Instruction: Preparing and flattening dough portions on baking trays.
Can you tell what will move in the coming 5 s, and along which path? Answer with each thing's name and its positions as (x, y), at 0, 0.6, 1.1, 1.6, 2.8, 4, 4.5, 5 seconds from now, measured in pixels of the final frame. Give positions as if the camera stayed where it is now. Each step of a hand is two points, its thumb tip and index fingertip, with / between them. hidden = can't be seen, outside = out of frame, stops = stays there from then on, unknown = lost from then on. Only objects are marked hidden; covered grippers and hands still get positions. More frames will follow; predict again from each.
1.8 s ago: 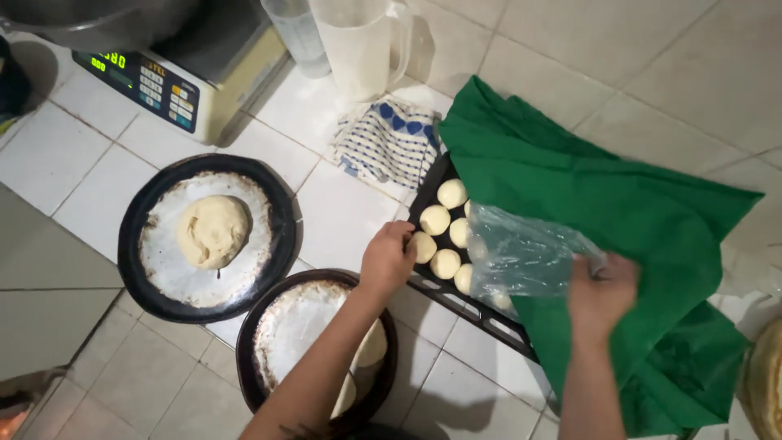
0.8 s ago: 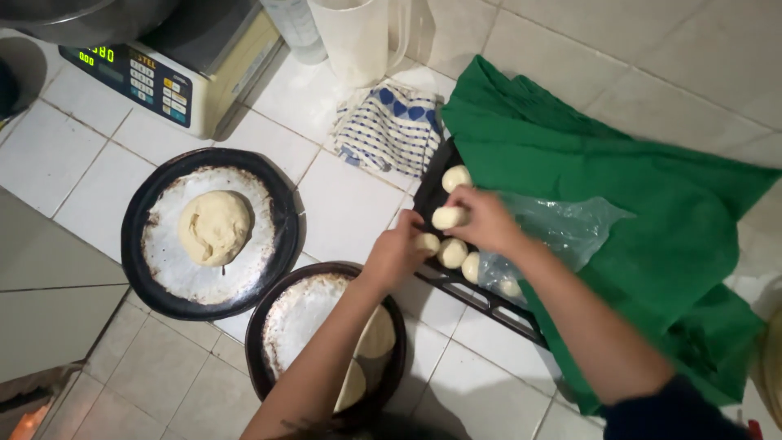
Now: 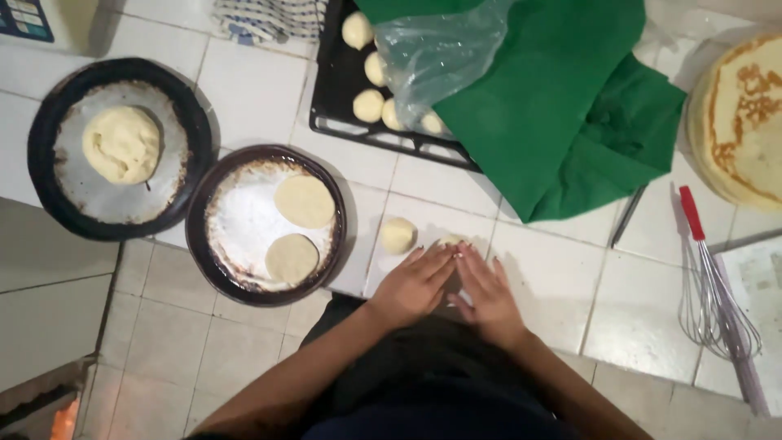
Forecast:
small dough portion: (450, 248) (454, 247) (451, 250) (458, 253) (428, 286) (403, 272) (398, 276) (407, 273)
left hand: (433, 279)/(444, 248) (453, 284)/(452, 239) (454, 242)/(450, 238) (462, 241)/(464, 226) (411, 341)/(421, 300) (397, 340)/(397, 287) (397, 334)/(390, 274) (394, 270)/(381, 260)
right hand: (453, 290)/(465, 249) (437, 316)/(458, 249) (517, 233)/(514, 211) (538, 281)/(531, 273) (431, 350)/(432, 297) (416, 349)/(416, 287) (402, 314)/(411, 265) (414, 261)/(419, 246)

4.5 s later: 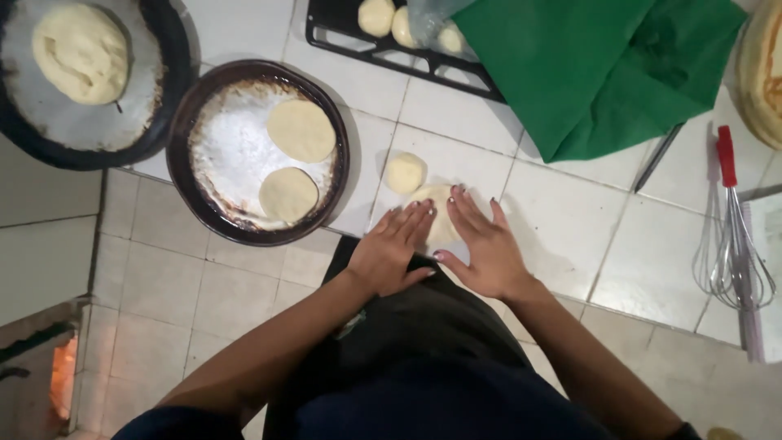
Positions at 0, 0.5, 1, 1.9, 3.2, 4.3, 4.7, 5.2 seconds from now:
clear plastic sheet: (434, 17) (434, 17) (434, 17) (434, 17) (434, 17) (434, 17) (434, 17) outside
small dough portion: (436, 213) (444, 212) (442, 211) (261, 126) (242, 122) stops
small dough portion: (404, 172) (404, 172) (404, 172) hidden (455, 189) (467, 192) (471, 179) (477, 175)
left hand: (430, 273)/(428, 211) (428, 208)/(414, 196) (434, 217)/(420, 199) (262, 128)/(249, 123) (400, 216)/(403, 191) (473, 263)/(471, 182) (478, 224)/(469, 157) (406, 232)/(408, 209)
right hand: (439, 253)/(451, 203) (451, 200)/(458, 183) (462, 210)/(461, 197) (285, 118)/(285, 100) (438, 201)/(461, 171) (456, 258)/(463, 196) (460, 232)/(467, 173) (439, 12)/outside

